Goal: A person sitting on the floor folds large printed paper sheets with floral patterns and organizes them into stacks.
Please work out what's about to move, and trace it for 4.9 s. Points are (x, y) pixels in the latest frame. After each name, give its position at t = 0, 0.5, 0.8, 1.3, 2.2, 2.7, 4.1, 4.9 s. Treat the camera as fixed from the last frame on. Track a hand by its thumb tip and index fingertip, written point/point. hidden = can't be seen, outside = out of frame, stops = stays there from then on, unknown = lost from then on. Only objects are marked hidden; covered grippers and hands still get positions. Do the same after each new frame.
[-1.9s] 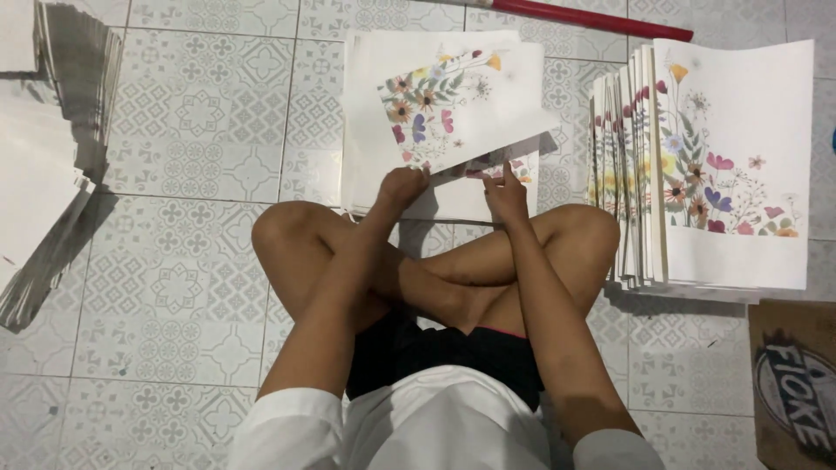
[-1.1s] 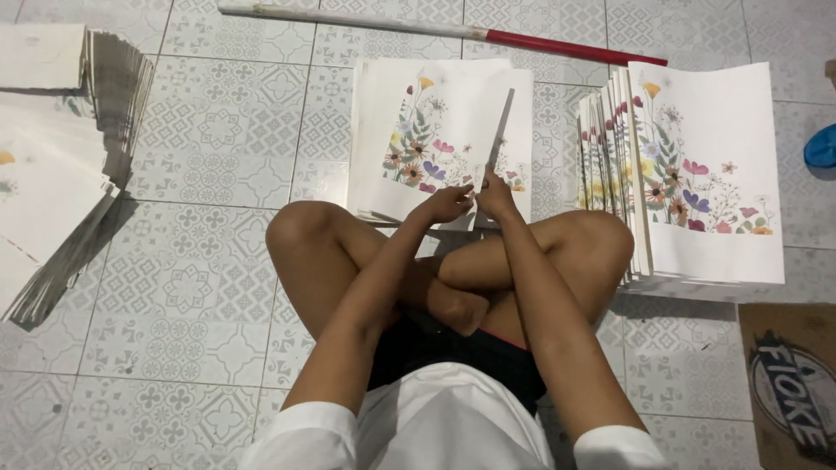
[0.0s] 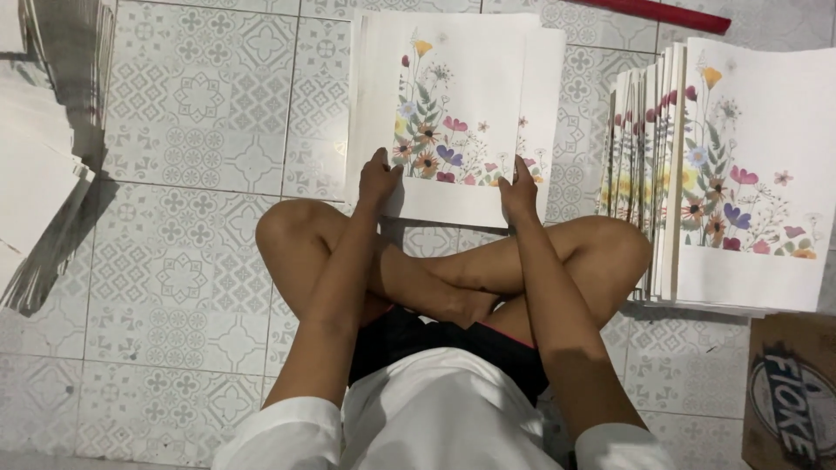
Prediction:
floral printed paper sheet: (457, 128) (456, 124) (571, 126) (767, 204) (809, 191) stops
floral printed paper sheet: hidden hidden (472, 141) (472, 141) (472, 141) (472, 141) (488, 129) (489, 144)
left hand: (400, 165)/(383, 152) (413, 174)/(404, 167) (523, 200)/(528, 190) (732, 266)/(713, 242) (426, 183)/(413, 170) (382, 177)/(352, 175) (433, 179)/(404, 165) (400, 193)/(383, 187)
right hand: (500, 178)/(517, 156) (521, 167)/(531, 142) (693, 171)/(713, 126) outside (555, 197)/(571, 180) (546, 193)/(572, 182) (574, 193)/(591, 173) (589, 204)/(600, 192)

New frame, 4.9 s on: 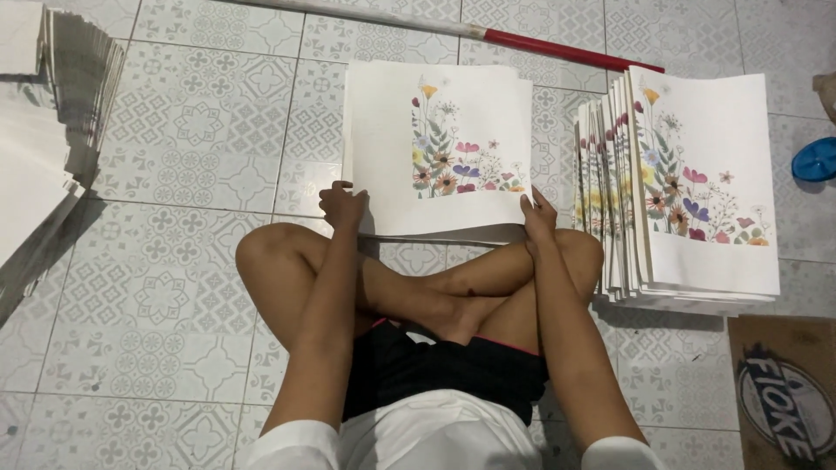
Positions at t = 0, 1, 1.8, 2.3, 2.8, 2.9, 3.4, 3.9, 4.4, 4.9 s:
floral printed paper sheet: (440, 150) (411, 155) (414, 154) (419, 152) (423, 163) (423, 162) (425, 147) (422, 149) (422, 165) (417, 154)
left hand: (364, 192)/(349, 188) (446, 235)/(446, 245) (340, 198)/(323, 181) (337, 193)/(339, 187) (351, 191)/(337, 164) (351, 190)/(337, 163) (346, 181)/(341, 155) (349, 174)/(349, 159) (361, 191)/(361, 169) (363, 172)/(359, 172)
right hand: (526, 194)/(534, 187) (486, 200)/(506, 183) (483, 200)/(496, 178) (497, 200)/(505, 180) (500, 194)/(506, 188) (503, 187)/(509, 185) (520, 171)/(521, 172) (504, 180)/(519, 143) (512, 179)/(511, 161) (497, 161)/(506, 146)

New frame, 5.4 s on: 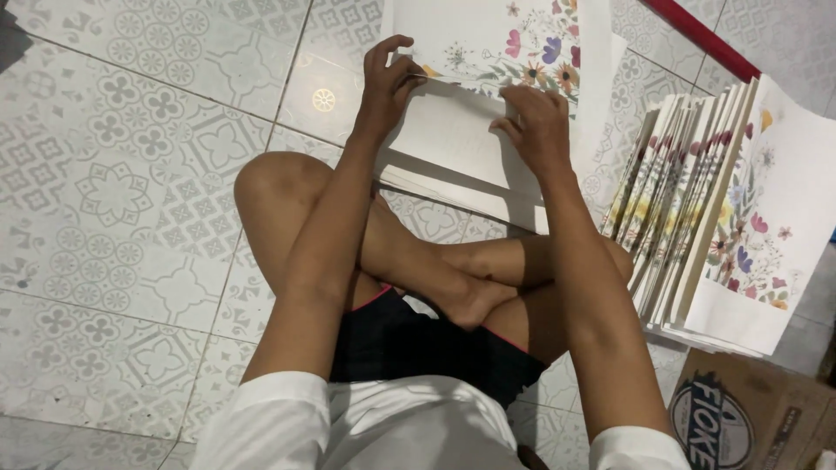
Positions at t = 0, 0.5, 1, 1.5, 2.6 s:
floral printed paper sheet: (494, 81) (509, 96) (499, 101) (494, 90) (499, 82)
left hand: (422, 82)/(420, 82) (451, 106)/(439, 87) (437, 95)/(434, 94) (427, 93)/(425, 90) (425, 100)/(424, 96)
right hand: (494, 127)/(503, 91) (469, 113)/(468, 99) (499, 152)/(508, 112) (510, 168)/(540, 107) (533, 137)/(563, 101)

